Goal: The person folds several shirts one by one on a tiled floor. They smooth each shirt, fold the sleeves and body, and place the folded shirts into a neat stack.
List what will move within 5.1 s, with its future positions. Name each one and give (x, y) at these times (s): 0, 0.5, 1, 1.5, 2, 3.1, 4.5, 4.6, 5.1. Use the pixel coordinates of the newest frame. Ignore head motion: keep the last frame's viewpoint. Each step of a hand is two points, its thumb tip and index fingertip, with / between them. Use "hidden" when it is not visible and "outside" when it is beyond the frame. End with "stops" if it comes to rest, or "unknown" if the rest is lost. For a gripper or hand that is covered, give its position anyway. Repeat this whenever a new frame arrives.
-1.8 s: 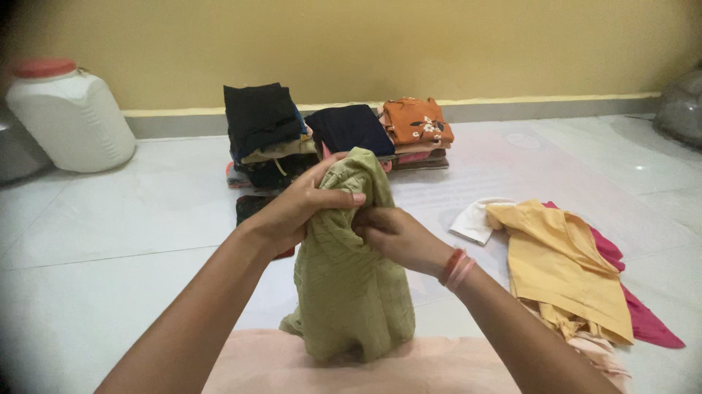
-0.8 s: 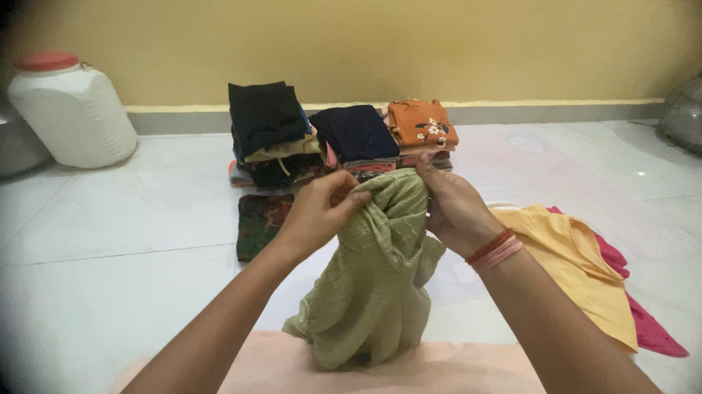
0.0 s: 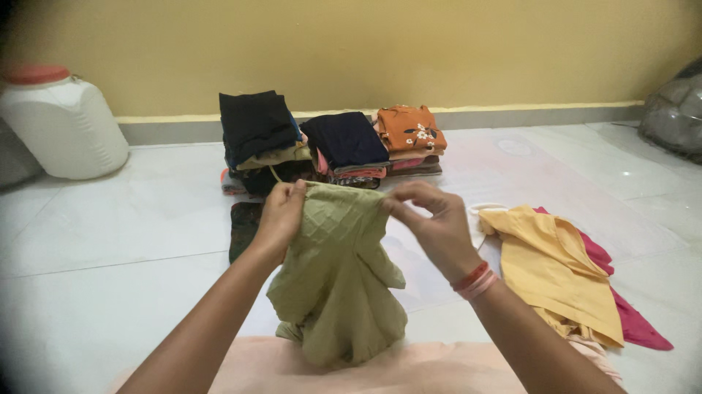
light green long-sleeved shirt: (340, 274) (368, 282) (366, 279) (354, 276) (364, 287) (358, 263) (413, 214) (397, 206) (388, 185)
left hand: (304, 179)/(307, 194) (366, 215)/(360, 234) (339, 196)/(340, 200) (345, 157)/(345, 167) (354, 170)/(351, 175) (355, 131)/(367, 114) (310, 171)/(312, 145) (307, 129)/(317, 92) (304, 118)/(302, 84)
right hand: (386, 208)/(384, 202) (402, 199)/(391, 196) (419, 213)/(407, 211) (400, 197)/(387, 204) (392, 202)/(394, 200) (372, 207)/(369, 182) (518, 85)/(512, 83) (516, 82)/(509, 83) (520, 47)/(524, 46)

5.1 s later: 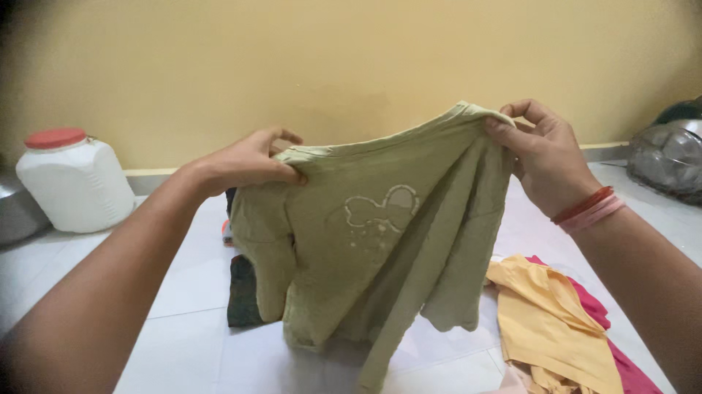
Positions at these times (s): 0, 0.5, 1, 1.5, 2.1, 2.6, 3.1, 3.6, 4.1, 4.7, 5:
light green long-sleeved shirt: (378, 241) (385, 278) (434, 307) (487, 280) (483, 290) (554, 225) (436, 306) (383, 342) (371, 345) (372, 326) (366, 325)
left hand: (300, 177)/(300, 146) (275, 178)/(271, 164) (343, 208)/(336, 197) (428, 288)/(433, 255) (388, 176)/(383, 175) (471, 113)/(477, 103) (322, 232)/(328, 220) (308, 363)/(309, 341) outside (345, 368)/(335, 365) (317, 352)/(286, 332)
right hand: (495, 120)/(499, 118) (500, 174)/(510, 166) (486, 186)/(487, 200) (511, 142)/(495, 169) (596, 193)/(588, 203) outside/(694, 119) (401, 326)/(394, 300) outside/(328, 390) outside (482, 345)/(482, 345) (453, 347)/(466, 330)

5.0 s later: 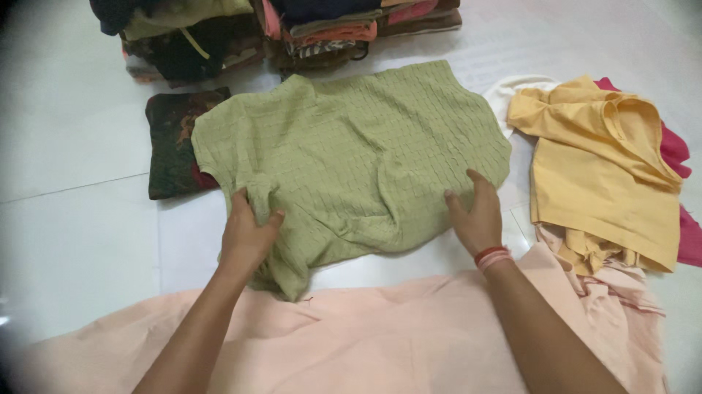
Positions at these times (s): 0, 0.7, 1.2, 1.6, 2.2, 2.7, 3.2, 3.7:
light green long-sleeved shirt: (351, 170) (358, 175) (577, 132) (622, 197) (622, 197) hidden hidden hidden
left hand: (282, 213)/(242, 191) (328, 239)/(298, 181) (370, 212)/(344, 141) (271, 96)/(234, 18) (238, 17)/outside (258, 19)/outside (263, 27)/outside (257, 41)/outside
right hand: (451, 196)/(471, 175) (386, 237)/(402, 188) outside (334, 68)/(338, 12) outside outside outside outside

